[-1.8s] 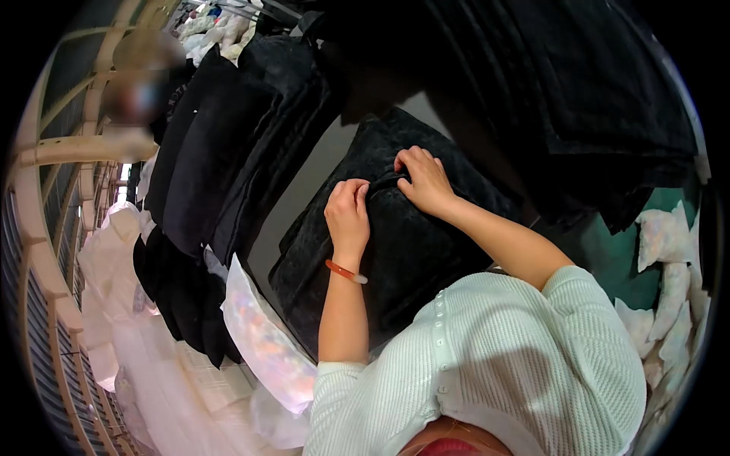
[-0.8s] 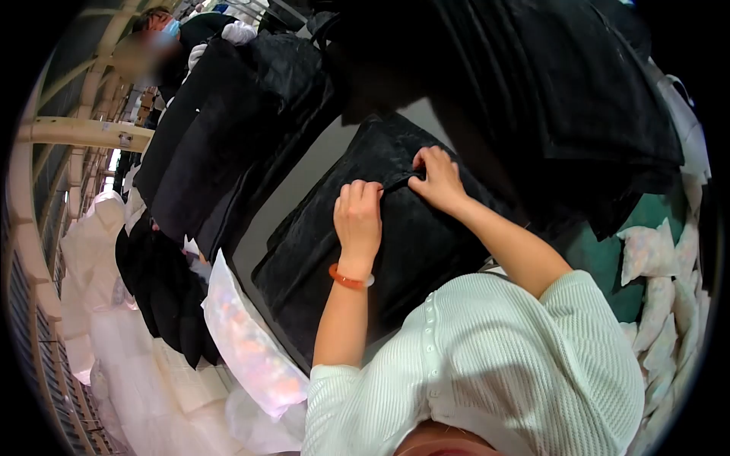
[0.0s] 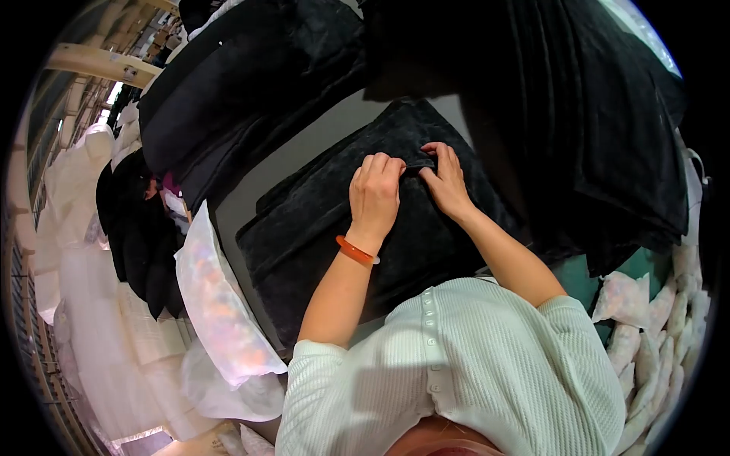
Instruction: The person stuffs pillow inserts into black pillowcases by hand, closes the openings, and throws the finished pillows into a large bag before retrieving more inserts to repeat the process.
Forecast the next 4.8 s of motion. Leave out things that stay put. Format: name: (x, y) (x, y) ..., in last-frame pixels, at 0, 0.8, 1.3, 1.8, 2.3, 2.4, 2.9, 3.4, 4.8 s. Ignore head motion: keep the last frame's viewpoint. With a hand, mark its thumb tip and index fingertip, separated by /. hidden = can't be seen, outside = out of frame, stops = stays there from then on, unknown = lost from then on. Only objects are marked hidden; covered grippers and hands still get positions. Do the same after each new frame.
stuffed black pillow: (359, 234) (382, 230) (391, 224) (402, 220) (402, 220) (402, 221) (403, 222) (406, 221) (405, 228)
left hand: (399, 168)/(400, 166) (410, 164)/(410, 162) (410, 149)/(410, 146) (413, 159)/(429, 161) (422, 164)/(424, 160) (421, 162)/(421, 159) (415, 155)/(412, 156) (425, 165)/(423, 165) (412, 180)/(419, 172)
right hand: (418, 169)/(426, 149) (432, 164)/(436, 154) (423, 164)/(429, 157) (431, 165)/(435, 156) (431, 161)/(434, 156) (433, 159)/(437, 156) (434, 157)/(439, 156) (439, 162)/(442, 162) (438, 164)/(442, 159)

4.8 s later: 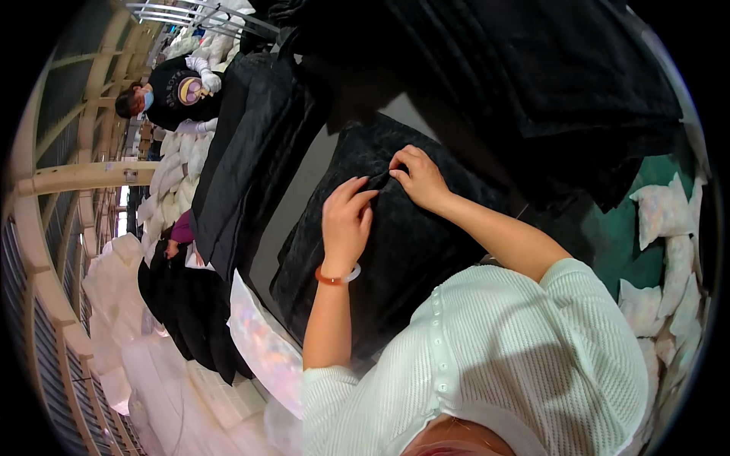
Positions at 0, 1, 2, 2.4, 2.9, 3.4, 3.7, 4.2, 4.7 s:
stuffed black pillow: (379, 245) (335, 287) (298, 289) (334, 279) (316, 298) (328, 269) (340, 256) (350, 239) (349, 267)
left hand: (367, 202)/(370, 192) (362, 238)/(331, 219) (256, 373)/(257, 342) (309, 347)/(320, 347) (229, 375)/(220, 370) (311, 288)/(293, 274) (316, 286)/(297, 266) (331, 267)/(308, 246) (321, 277)/(301, 257)
right hand: (392, 174)/(394, 167) (373, 208)/(348, 190) (413, 141)/(382, 121) (428, 183)/(434, 184) (325, 182)/(302, 128) (339, 259)/(316, 238) (329, 301)/(303, 268) (343, 284)/(317, 262) (367, 235)/(354, 196)

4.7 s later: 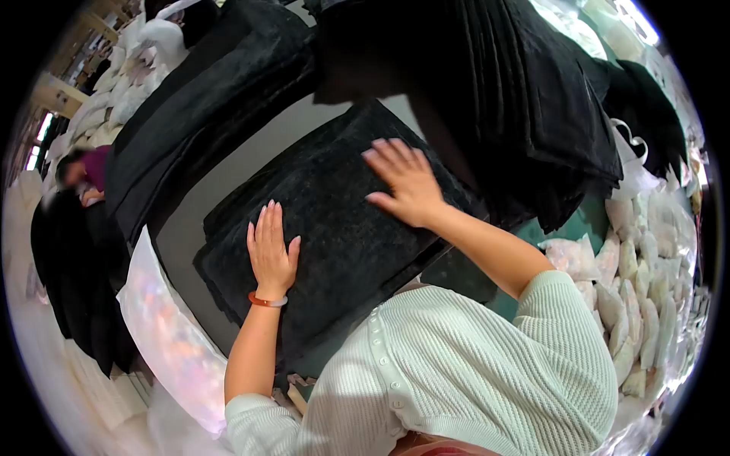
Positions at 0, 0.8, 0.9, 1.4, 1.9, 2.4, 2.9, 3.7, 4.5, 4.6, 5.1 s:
stuffed black pillow: (336, 228) (320, 239) (318, 241) (319, 242) (328, 231) (345, 236) (559, 255) (646, 258) hidden hidden (678, 110)
left hand: (297, 235)/(278, 205) (235, 306)/(239, 315) (225, 307)/(232, 314) (210, 276)/(215, 283) (211, 284)/(216, 280) (209, 295)/(205, 281) (502, 299)/(486, 241) (633, 217)/(632, 209) (635, 147)/(632, 147) (642, 148)/(639, 149) (639, 154)/(637, 154)
right hand: (372, 196)/(374, 152) (419, 152)/(423, 160) (416, 137)/(413, 149) (366, 123)/(385, 119) (405, 117)/(402, 133) (472, 234)/(475, 214) (591, 312)/(581, 291) (661, 276)/(660, 277) unknown

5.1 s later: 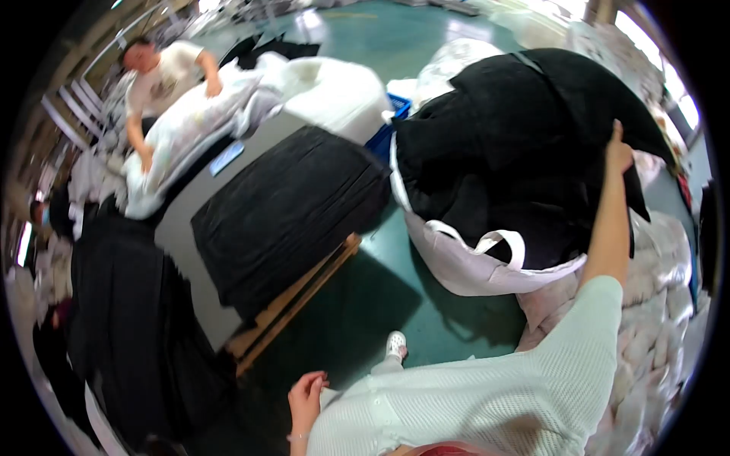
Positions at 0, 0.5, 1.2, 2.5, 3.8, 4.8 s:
stuffed black pillow: (593, 97) (539, 117) hidden hidden hidden hidden
empty black pillowcase: hidden hidden (118, 455) (107, 417) (92, 403) (111, 420)
left hand: (319, 379)/(322, 375) (256, 430)/(256, 423) outside (122, 438)/(119, 435) (87, 408)/(90, 405) (108, 424)/(106, 423)
right hand: (613, 121)/(616, 149) (540, 101)/(530, 108) outside (142, 404)/(148, 398) (97, 376)/(101, 374) (142, 395)/(146, 389)

